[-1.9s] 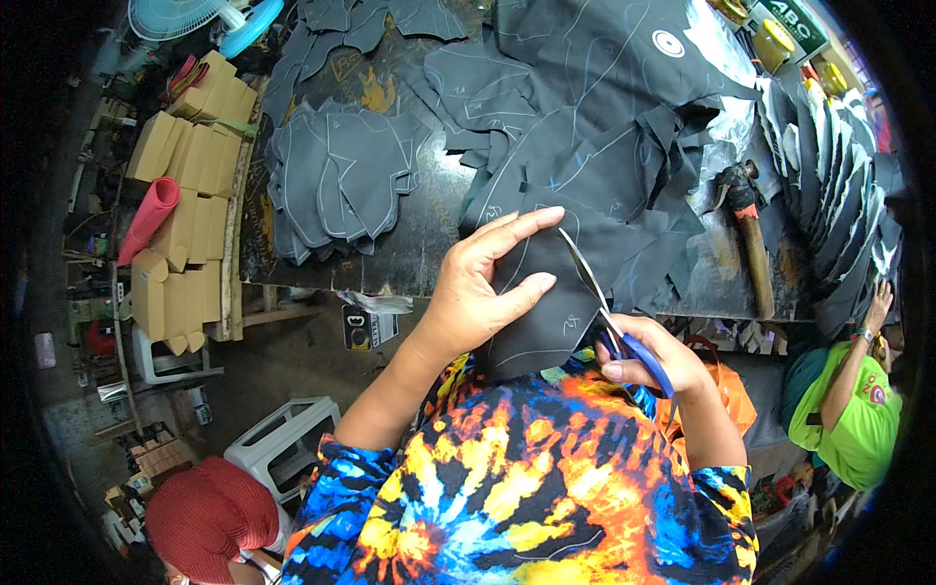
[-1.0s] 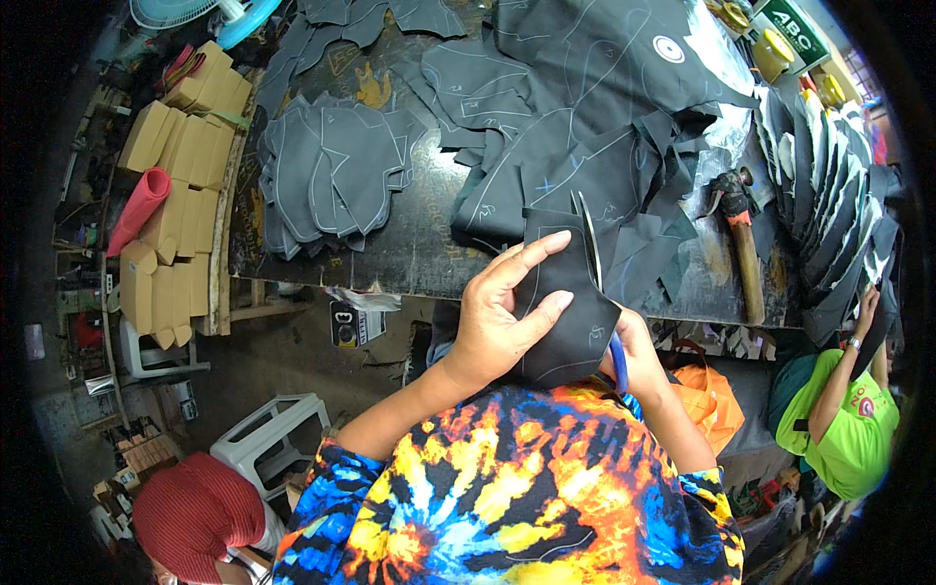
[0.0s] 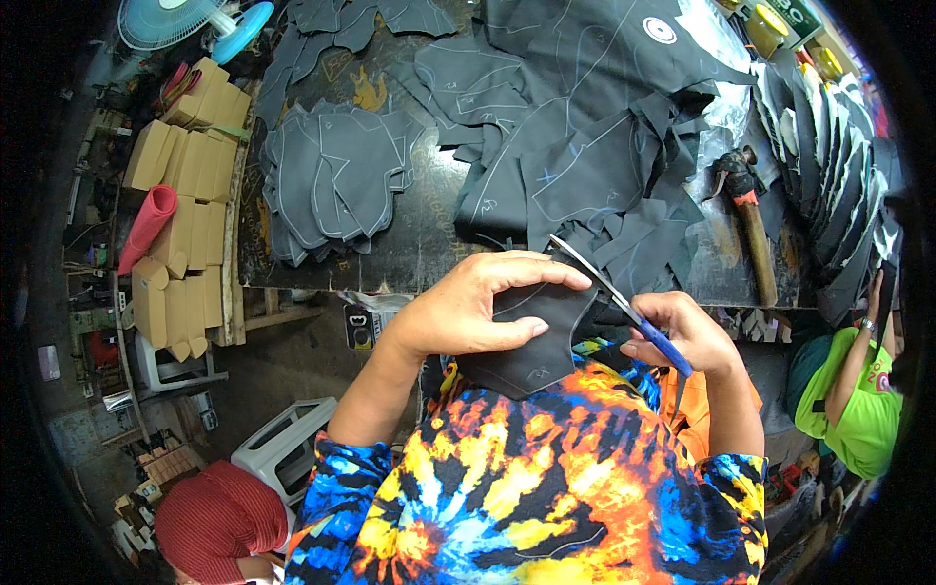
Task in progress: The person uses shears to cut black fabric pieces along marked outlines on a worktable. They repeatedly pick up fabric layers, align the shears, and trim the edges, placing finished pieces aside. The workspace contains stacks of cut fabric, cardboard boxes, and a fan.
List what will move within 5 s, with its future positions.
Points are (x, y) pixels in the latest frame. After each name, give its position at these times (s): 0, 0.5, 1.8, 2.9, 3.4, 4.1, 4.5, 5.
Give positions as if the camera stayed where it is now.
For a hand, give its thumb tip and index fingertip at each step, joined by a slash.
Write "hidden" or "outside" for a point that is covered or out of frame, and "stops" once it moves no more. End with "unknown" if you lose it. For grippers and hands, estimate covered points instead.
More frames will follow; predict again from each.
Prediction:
blue-handled shears: (629, 309) (661, 184) (615, 289) (628, 303) (616, 297) (619, 315) (619, 288) (616, 285)
black fabric piece with white outline: (534, 336) (565, 222) (537, 203) (548, 211) (536, 199) (557, 217) (556, 225) (562, 240)
left hand: (535, 328)/(579, 284) (536, 188)/(551, 157) (582, 239)/(561, 160) (537, 217)/(481, 126) (547, 224)/(534, 166) (577, 247)/(561, 189) (566, 243)/(553, 177) (573, 260)/(561, 182)
right hand: (623, 354)/(642, 342) (605, 240)/(616, 227) (591, 337)/(609, 327) (611, 353)/(632, 350) (596, 354)/(614, 341) (584, 335)/(586, 320) (596, 339)/(599, 325) (588, 331)/(592, 324)

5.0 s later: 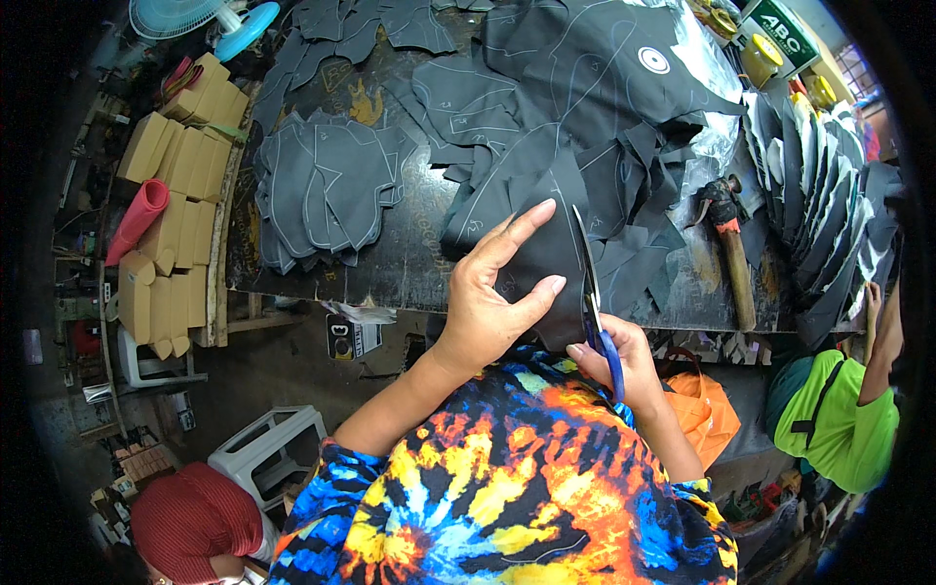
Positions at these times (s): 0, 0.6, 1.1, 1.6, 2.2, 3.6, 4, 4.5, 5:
blue-handled shears: (595, 307) (603, 307) (601, 294) (611, 296) (607, 331) (604, 314) (600, 308) (599, 304) (591, 297)
black fabric piece with white outline: (544, 263) (547, 288) (556, 297) (562, 292) (508, 303) (524, 194) (520, 199) (521, 219) (528, 229)
left hand: (554, 283)/(546, 207) (553, 288)/(560, 240) (562, 301)/(575, 253) (565, 301)/(577, 252) (512, 307)/(548, 269) (559, 245)/(541, 162) (562, 260)/(552, 174) (557, 253)/(549, 192) (571, 263)/(554, 201)
right hand: (566, 351)/(571, 344) (575, 355)/(585, 348) (566, 338)/(567, 328) (583, 340)/(565, 309) (598, 392)/(607, 367) (602, 372)/(597, 351) (584, 365)/(599, 352) (570, 357)/(588, 353) (555, 337)/(570, 339)

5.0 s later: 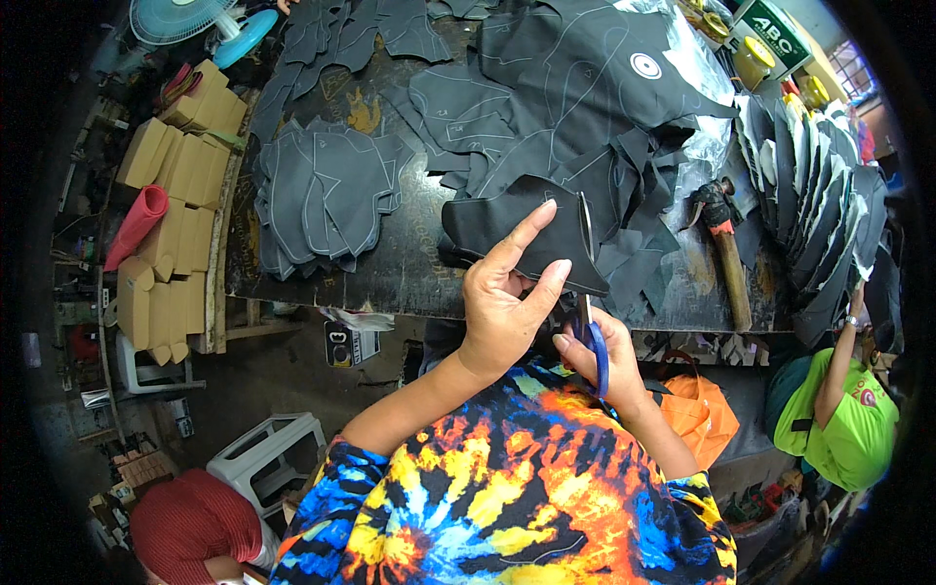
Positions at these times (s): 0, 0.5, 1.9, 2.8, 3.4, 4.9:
blue-handled shears: (586, 300) (618, 278) (640, 299) (621, 289) (638, 282) (624, 316)
black fabric piece with white outline: (524, 234) (433, 191) (342, 168) stops
black fabric piece with blue X: (589, 173) (589, 173) (549, 198) (584, 209) (582, 217) (560, 234)
left hand: (566, 267)/(548, 206) (467, 209)/(446, 164) (531, 199)/(520, 142) (582, 254)/(566, 186) (581, 265)/(571, 197) (556, 251)/(558, 183)
right hand: (552, 340)/(567, 342) (581, 326)/(600, 330) (612, 345)/(614, 346) (584, 323)/(588, 315) (594, 313)/(603, 314) (600, 359)/(618, 356)

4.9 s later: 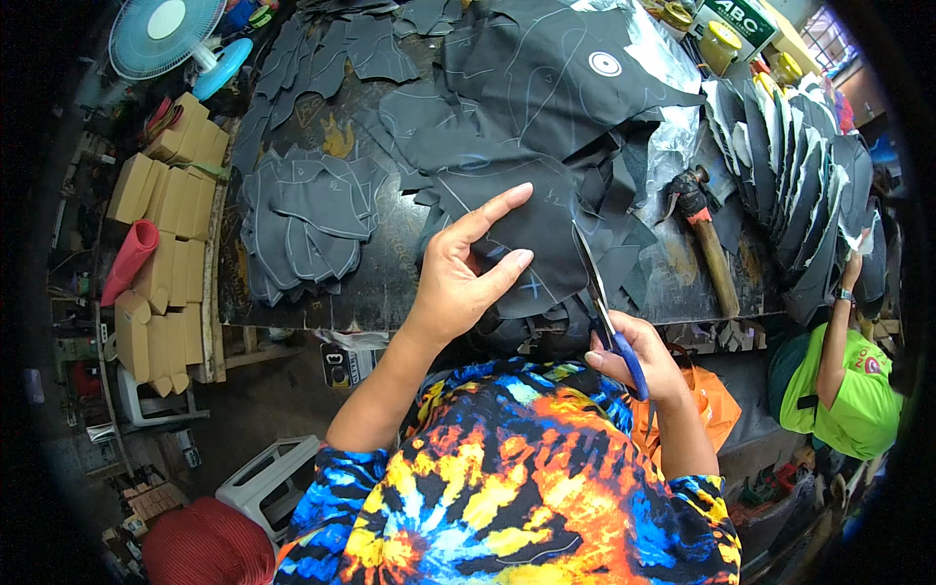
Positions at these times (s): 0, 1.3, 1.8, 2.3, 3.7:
blue-handled shears: (605, 314) (594, 317) (590, 310) (582, 332) (586, 355)
black fabric piece with blue X: (519, 241) (509, 247) (513, 256) (498, 279) (547, 315)
left hand: (528, 258)/(524, 191) (519, 252)/(511, 204) (531, 263)/(520, 205) (518, 274)/(525, 211) (543, 285)/(533, 237)
right hand: (584, 359)/(603, 354) (575, 364)/(581, 350) (560, 350)/(579, 350) (581, 394)/(589, 373) (553, 367)/(545, 342)

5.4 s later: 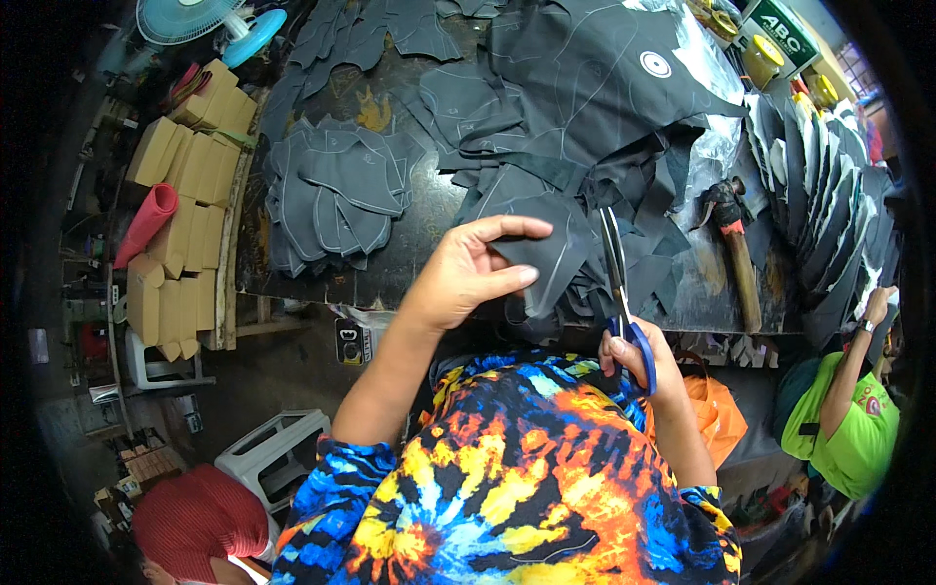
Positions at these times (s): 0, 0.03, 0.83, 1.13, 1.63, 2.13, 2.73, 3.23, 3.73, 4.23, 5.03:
blue-handled shears: (622, 304) (620, 304) (594, 302) (594, 302) (602, 300) (606, 313) (611, 311) (617, 311) (619, 304) (622, 303) (691, 277)
black fabric piece with blue X: (544, 256) (541, 241) (531, 201) (531, 201) (547, 211) (551, 250) (566, 262) (582, 278) (585, 293) (588, 294) (355, 167)
left hand: (531, 269)/(529, 205) (541, 269)/(543, 210) (565, 249)/(536, 182) (564, 253)/(536, 186) (576, 276)/(540, 194) (562, 257)/(563, 181) (566, 256)/(561, 191) (580, 271)/(573, 204) (590, 286)/(588, 218) (593, 289)/(592, 222) (499, 236)/(473, 229)
right hand: (606, 341)/(609, 349) (604, 344)/(606, 351) (567, 348)/(584, 341) (568, 349)/(589, 353) (573, 343)/(595, 348) (593, 366)/(604, 361) (586, 360)/(586, 347) (579, 360)/(576, 330) (582, 347)/(579, 310) (586, 344)/(586, 327) (658, 287)/(658, 293)

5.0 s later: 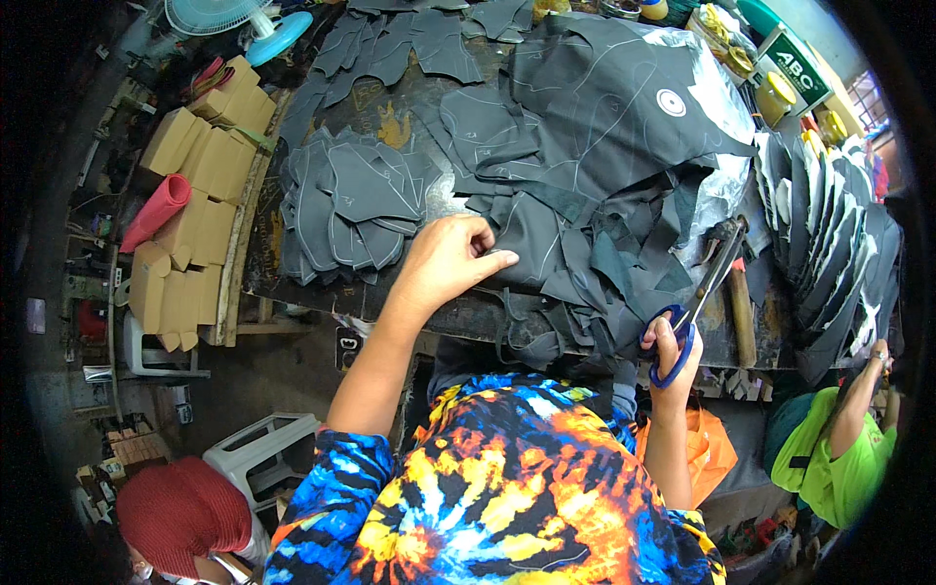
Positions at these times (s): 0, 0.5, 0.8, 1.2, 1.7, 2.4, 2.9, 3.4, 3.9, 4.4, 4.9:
blue-handled shears: (690, 310) (684, 306) (684, 303) (677, 308) (608, 351) (629, 330) (627, 327) (638, 320) (645, 322) (645, 367) (656, 347)
large black marked fabric sheet: (611, 110) (612, 114) (608, 116) (613, 118) (609, 111) (618, 128) (617, 132) (619, 135) (617, 138) (620, 143) (626, 147)
left hand: (510, 261)/(484, 252) (526, 220)/(529, 180) (536, 237)/(552, 183) (553, 183)/(553, 139) (586, 221)/(564, 138) (627, 264)/(598, 175) (628, 274)/(604, 187) (631, 305)/(619, 212) (628, 318)/(630, 230) (606, 272)/(616, 252) (645, 306)/(650, 260)
right hand: (658, 318)/(658, 324) (650, 317)/(654, 323) (651, 316)/(650, 322) (644, 323)/(648, 330) (597, 407)/(595, 384) (594, 363)/(607, 350) (591, 357)/(607, 364) (603, 352)/(615, 352) (609, 346)/(622, 349) (615, 405)/(635, 408) (616, 373)/(625, 371)

